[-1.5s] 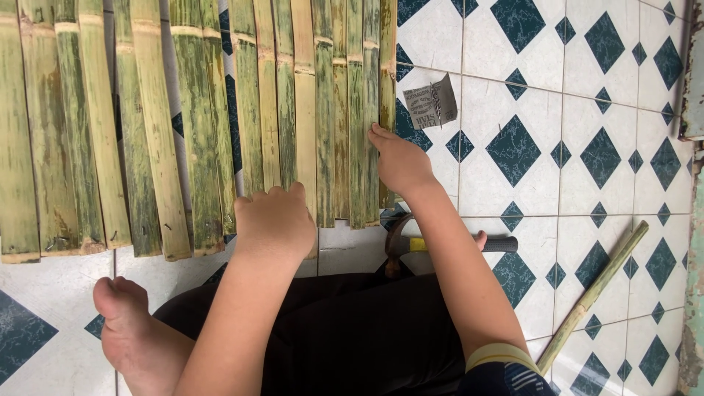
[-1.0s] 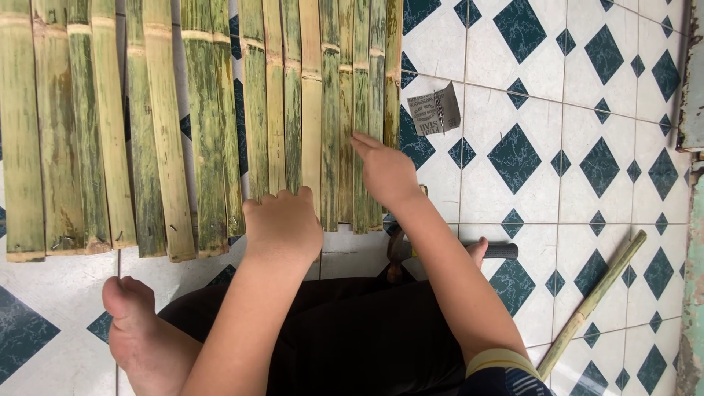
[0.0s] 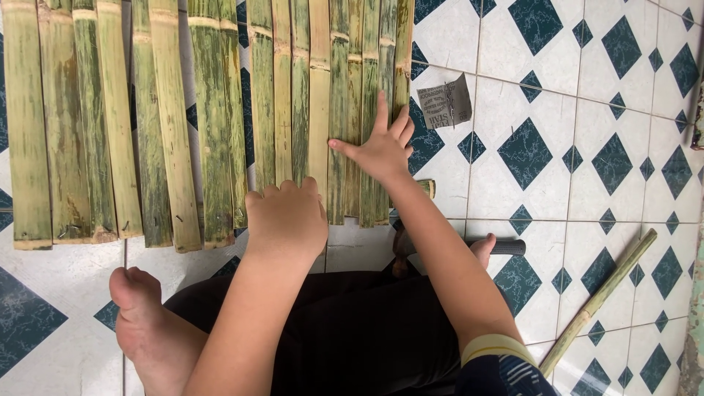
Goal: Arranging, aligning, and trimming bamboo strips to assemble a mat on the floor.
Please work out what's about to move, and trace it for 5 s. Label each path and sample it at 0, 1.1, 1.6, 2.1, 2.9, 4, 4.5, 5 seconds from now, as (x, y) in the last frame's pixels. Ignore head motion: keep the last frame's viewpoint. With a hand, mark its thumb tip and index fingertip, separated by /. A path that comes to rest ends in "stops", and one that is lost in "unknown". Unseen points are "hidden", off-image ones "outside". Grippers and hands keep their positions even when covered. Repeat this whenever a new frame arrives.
dark olive bamboo strip: (403, 77) (402, 94) (374, 100) (374, 103) (384, 106) (571, 106) (535, 109) (549, 104)
pale gray-green bamboo strip: (386, 82) (386, 82) (386, 82) (366, 73) (379, 49) (575, 74) (548, 59) (569, 20)
green bamboo strip: (368, 93) (368, 93) (368, 93) (343, 93) (366, 88) (556, 88) (527, 91) (526, 102)
yellow-green bamboo strip: (353, 93) (353, 93) (353, 93) (331, 95) (354, 95) (533, 90) (507, 93) (510, 98)
right hand: (329, 138)/(384, 92) (378, 124)/(412, 115) (355, 123)/(381, 118) (337, 133)/(356, 127) (356, 135)/(366, 124) (521, 145)/(538, 141) (506, 127)/(515, 140) (523, 153)/(530, 158)

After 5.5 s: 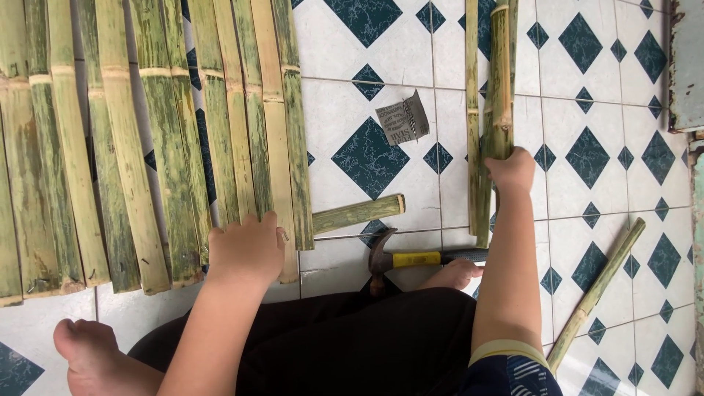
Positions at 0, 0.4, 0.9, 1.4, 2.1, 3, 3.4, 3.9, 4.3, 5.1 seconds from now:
dark olive bamboo strip: (502, 110) (506, 110) (498, 109) (515, 120) (544, 142) (531, 160) stops
pale gray-green bamboo strip: hidden hidden hidden (506, 68) (512, 133) stops
small metal nail: hidden hidden hidden hidden hidden hidden hidden hidden (421, 142) (360, 178)
left hand: (277, 230)/(267, 226) (277, 231)/(266, 226) (278, 232)/(267, 225) (281, 231)/(269, 227) (284, 228)/(278, 223) (293, 241)/(280, 221) (293, 248)/(282, 220) (290, 245)/(279, 219) (288, 213)/(280, 201) (239, 202)/(228, 204)
right hand: (492, 162)/(506, 158) (496, 161)/(505, 159) (486, 155)/(496, 156) (507, 164)/(527, 164) (533, 180)/(535, 187) (487, 156)/(487, 149) (484, 144)/(485, 142) (498, 139)/(501, 140) (428, 142)/(425, 137) (309, 214)/(310, 204)

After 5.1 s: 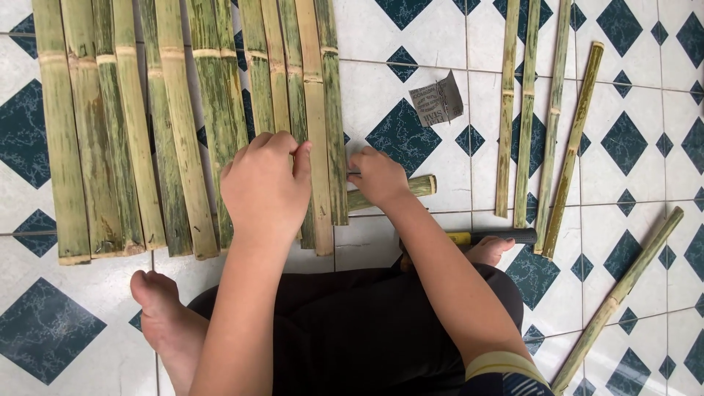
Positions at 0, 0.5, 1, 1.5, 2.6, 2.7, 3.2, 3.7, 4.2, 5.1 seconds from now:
bamboo slat mat: (194, 77) (194, 77) (194, 77) (194, 77) (193, 68) (191, 69) (177, 74) (154, 94) (155, 96) (189, 175)
claw hammer with yellow and black handle: (460, 238) (460, 238) (460, 238) (460, 238) (460, 238) (460, 238) (460, 238) (460, 238) (460, 238) (423, 224)
small metal nail: (409, 139) (367, 160) (353, 162) hidden hidden hidden hidden hidden hidden hidden
left hand: (304, 151)/(293, 154) (360, 148)/(353, 157) (348, 152)/(357, 151) (308, 191)/(304, 210) (249, 282)/(246, 267) (250, 271)/(242, 259) (226, 256)/(236, 263) (203, 234)/(208, 246) (224, 222)/(230, 225) (295, 228)/(298, 215)
right hand: (352, 179)/(354, 170) (369, 167)/(374, 160) (346, 180)/(362, 167) (368, 217)/(363, 199) (363, 212)/(360, 193) (362, 212)/(358, 194) (351, 209)/(350, 196) (336, 198)/(329, 176) (393, 222)/(389, 184) (426, 246)/(423, 241)

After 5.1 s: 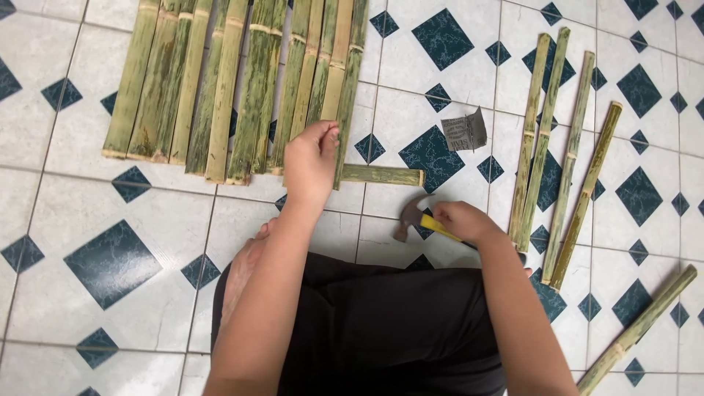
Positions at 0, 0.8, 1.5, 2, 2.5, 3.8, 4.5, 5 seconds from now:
claw hammer with yellow and black handle: (440, 228) (443, 221) (443, 221) (422, 238) (423, 244) (414, 228) (413, 240) (414, 245)
small metal nail: hidden hidden hidden hidden hidden (353, 162) (383, 196) (384, 195)
left hand: (332, 131)/(336, 125) (355, 296)/(358, 297) (397, 344)/(398, 340) (338, 197)/(336, 195) (316, 160)/(327, 155) (352, 165)/(351, 157) (391, 192)/(387, 192) (388, 187)/(389, 198)
right hand: (439, 220)/(436, 219) (395, 282)/(416, 302) (424, 338)/(423, 342) (407, 254)/(418, 228) (410, 231)/(410, 224) (404, 217)/(396, 206) (399, 233)/(387, 226) (397, 235)/(388, 231)

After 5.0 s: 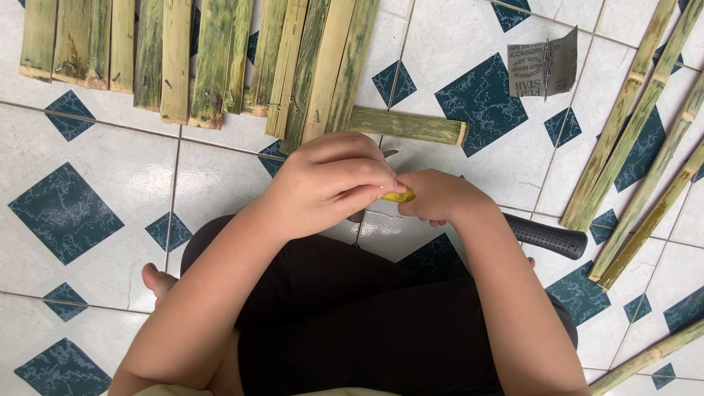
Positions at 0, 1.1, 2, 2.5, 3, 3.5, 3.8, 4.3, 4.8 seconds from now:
claw hammer with yellow and black handle: (431, 201) (427, 199) (425, 193) (431, 194) (399, 141) (389, 145) (385, 146) stops
small metal nail: (384, 188) (340, 107) (336, 105) (337, 104) (333, 107) hidden hidden hidden hidden
left hand: (393, 174)/(391, 194) (342, 110)/(335, 103) (338, 110)/(331, 114) (333, 110)/(330, 109) (334, 112)/(324, 113) (322, 113)/(323, 111) stops
right hand: (406, 208)/(396, 197) (405, 208)/(401, 189) (409, 202)/(404, 201) (403, 206)/(415, 209) (383, 141)/(395, 154) (373, 148)/(391, 137) (371, 149)/(389, 135) (361, 148)/(384, 130) (356, 148)/(380, 128)

